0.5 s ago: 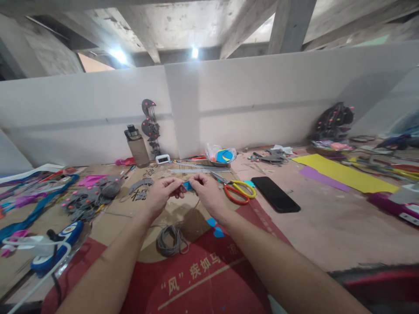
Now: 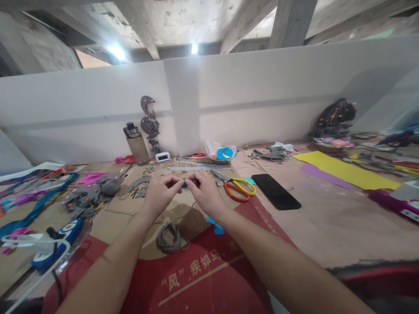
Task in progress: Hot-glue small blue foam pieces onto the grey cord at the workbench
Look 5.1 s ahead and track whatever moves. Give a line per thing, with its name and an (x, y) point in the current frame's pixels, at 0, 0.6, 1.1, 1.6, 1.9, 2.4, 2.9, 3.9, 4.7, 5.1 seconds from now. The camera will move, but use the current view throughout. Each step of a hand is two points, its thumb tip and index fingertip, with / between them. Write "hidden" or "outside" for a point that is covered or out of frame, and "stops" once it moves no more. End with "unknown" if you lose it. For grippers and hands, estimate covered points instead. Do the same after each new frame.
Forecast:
blue hot glue gun: (213, 188) (213, 188) (213, 188) (213, 188) (213, 188) (205, 189) (204, 172) (200, 181) stops
small blue foam piece: (185, 183) (184, 183) (186, 181) (168, 172) (154, 164) (161, 168) (171, 171) (177, 173) stops
left hand: (185, 181)/(185, 186) (184, 180)/(184, 185) (186, 180)/(186, 180) (168, 170)/(168, 170) (152, 163)/(151, 163) (161, 167)/(159, 165) (172, 172)/(170, 172) (177, 175)/(176, 175) stops
right hand: (188, 180)/(186, 184) (188, 179)/(187, 182) (190, 178)/(190, 181) (178, 193)/(174, 195) (171, 202)/(171, 204) (210, 196)/(211, 195) (202, 187)/(199, 177) (199, 193)/(196, 190) stops

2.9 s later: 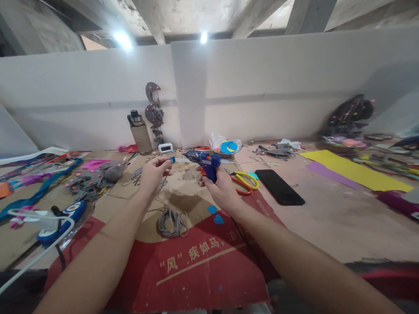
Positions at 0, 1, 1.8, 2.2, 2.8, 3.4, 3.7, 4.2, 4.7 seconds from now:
blue hot glue gun: (207, 161) (202, 169) (200, 171) (202, 171) stops
right hand: (204, 177)/(201, 167) (200, 182)/(198, 179) (198, 182)/(196, 179) (199, 184)/(197, 179) (199, 182)/(198, 179) (197, 185)/(196, 183) (199, 184)/(196, 180) stops

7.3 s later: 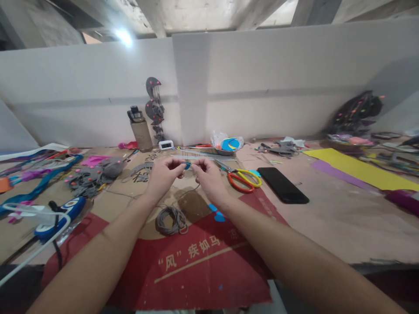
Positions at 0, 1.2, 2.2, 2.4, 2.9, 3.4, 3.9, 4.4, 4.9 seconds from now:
small blue foam piece: (187, 166) (188, 168) (191, 171) (190, 171) (189, 173) (190, 177) (187, 174) (191, 173) (165, 157)
left hand: (187, 164)/(186, 164) (188, 165)/(185, 166) (190, 168)/(190, 166) (189, 169)/(190, 168) (189, 167)/(188, 174) (190, 175)/(193, 173) (186, 171)/(186, 174) (191, 172)/(191, 172) (163, 156)/(165, 156)
right hand: (191, 165)/(193, 166) (192, 165)/(191, 169) (195, 166)/(195, 170) (195, 167)/(195, 171) (194, 169)/(194, 172) (195, 172)/(193, 174) (192, 173)/(190, 171) (194, 171)/(194, 176) (191, 173)/(190, 176)

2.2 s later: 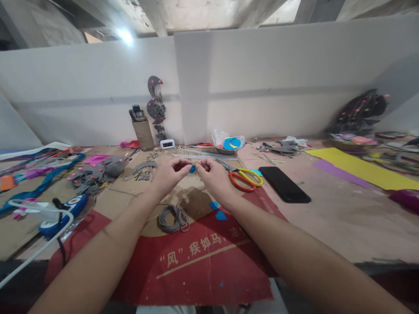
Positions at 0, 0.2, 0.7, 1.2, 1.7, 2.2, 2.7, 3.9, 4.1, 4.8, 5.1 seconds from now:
blue hot glue gun: hidden hidden hidden hidden hidden hidden hidden hidden hidden (210, 166) (212, 148)
small blue foam piece: (192, 169) (192, 169) (191, 171) (192, 175) (189, 173) (192, 172) (167, 155) (138, 149) (143, 147) (168, 150) (169, 151)
left hand: (192, 166)/(192, 165) (191, 167)/(191, 167) (191, 165)/(190, 172) (192, 173)/(194, 172) (188, 169)/(188, 172) (193, 170)/(192, 170) (164, 154)/(166, 155) (136, 145)/(136, 150) (140, 146)/(138, 147) (165, 147)/(165, 148) (167, 150)/(166, 150)
right hand: (197, 164)/(197, 168) (196, 165)/(197, 169) (196, 167)/(196, 171) (196, 171)/(195, 172) (194, 171)/(191, 169) (196, 170)/(195, 174) (193, 171)/(192, 174) (156, 187)/(160, 201) (190, 212)/(202, 219) (211, 174)/(212, 175) (209, 167)/(207, 158)

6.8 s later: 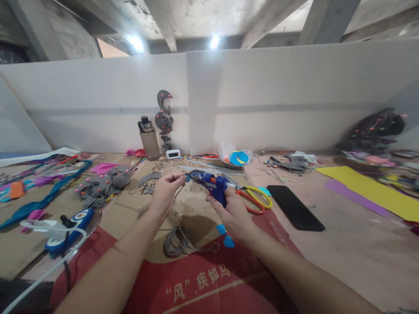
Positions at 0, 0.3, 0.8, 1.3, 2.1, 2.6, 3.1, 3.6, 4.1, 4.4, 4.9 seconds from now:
blue hot glue gun: (213, 182) (213, 182) (213, 182) (213, 183) (214, 182) (215, 182) (216, 182) (216, 182) (213, 182) (214, 186) (228, 191)
small blue foam piece: (187, 178) (187, 177) (188, 177) (187, 177) (187, 175) (186, 175) (184, 173) (183, 173) (179, 171) (184, 173) (192, 179)
left hand: (188, 176)/(185, 177) (187, 176)/(185, 177) (188, 176)/(186, 177) (187, 176)/(186, 177) (186, 175)/(184, 176) (184, 174)/(183, 175) (183, 173)/(182, 174) (182, 172)/(180, 173) (179, 172)/(176, 173) (184, 175)/(181, 174) (190, 183)/(192, 182)
right hand: (209, 195)/(209, 192) (210, 195)/(209, 191) (210, 196)/(208, 191) (210, 196)/(209, 195) (211, 195)/(209, 189) (211, 195)/(210, 191) (211, 195)/(210, 192) (211, 196)/(210, 192) (210, 194)/(208, 189) (215, 193)/(219, 194) (191, 183)/(196, 179)

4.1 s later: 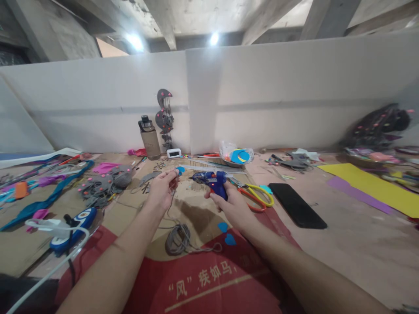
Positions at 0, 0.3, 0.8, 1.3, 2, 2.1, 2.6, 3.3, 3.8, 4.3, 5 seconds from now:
blue hot glue gun: (214, 181) (214, 184) (229, 190) hidden hidden hidden hidden hidden hidden hidden hidden
small blue foam piece: (180, 170) (185, 172) (192, 178) (196, 180) (197, 183) (198, 183) (199, 184) (200, 186) (197, 183) (199, 186) (202, 185)
left hand: (180, 171)/(177, 171) (184, 173)/(182, 173) (191, 182)/(193, 181) (195, 179)/(195, 179) (196, 180)/(195, 181) (197, 181)/(196, 182) (198, 182)/(197, 183) (201, 183)/(200, 185) (194, 179)/(194, 182) (199, 183)/(199, 186) (201, 185)/(200, 183)
right hand: (211, 192)/(209, 187) (216, 192)/(220, 192) (192, 182)/(197, 178) (199, 183)/(201, 183) (203, 180)/(201, 181) (203, 180)/(201, 181) (203, 181)/(201, 183) (204, 183)/(202, 185) (203, 180)/(201, 181) (203, 182)/(200, 183) (206, 181)/(205, 183)

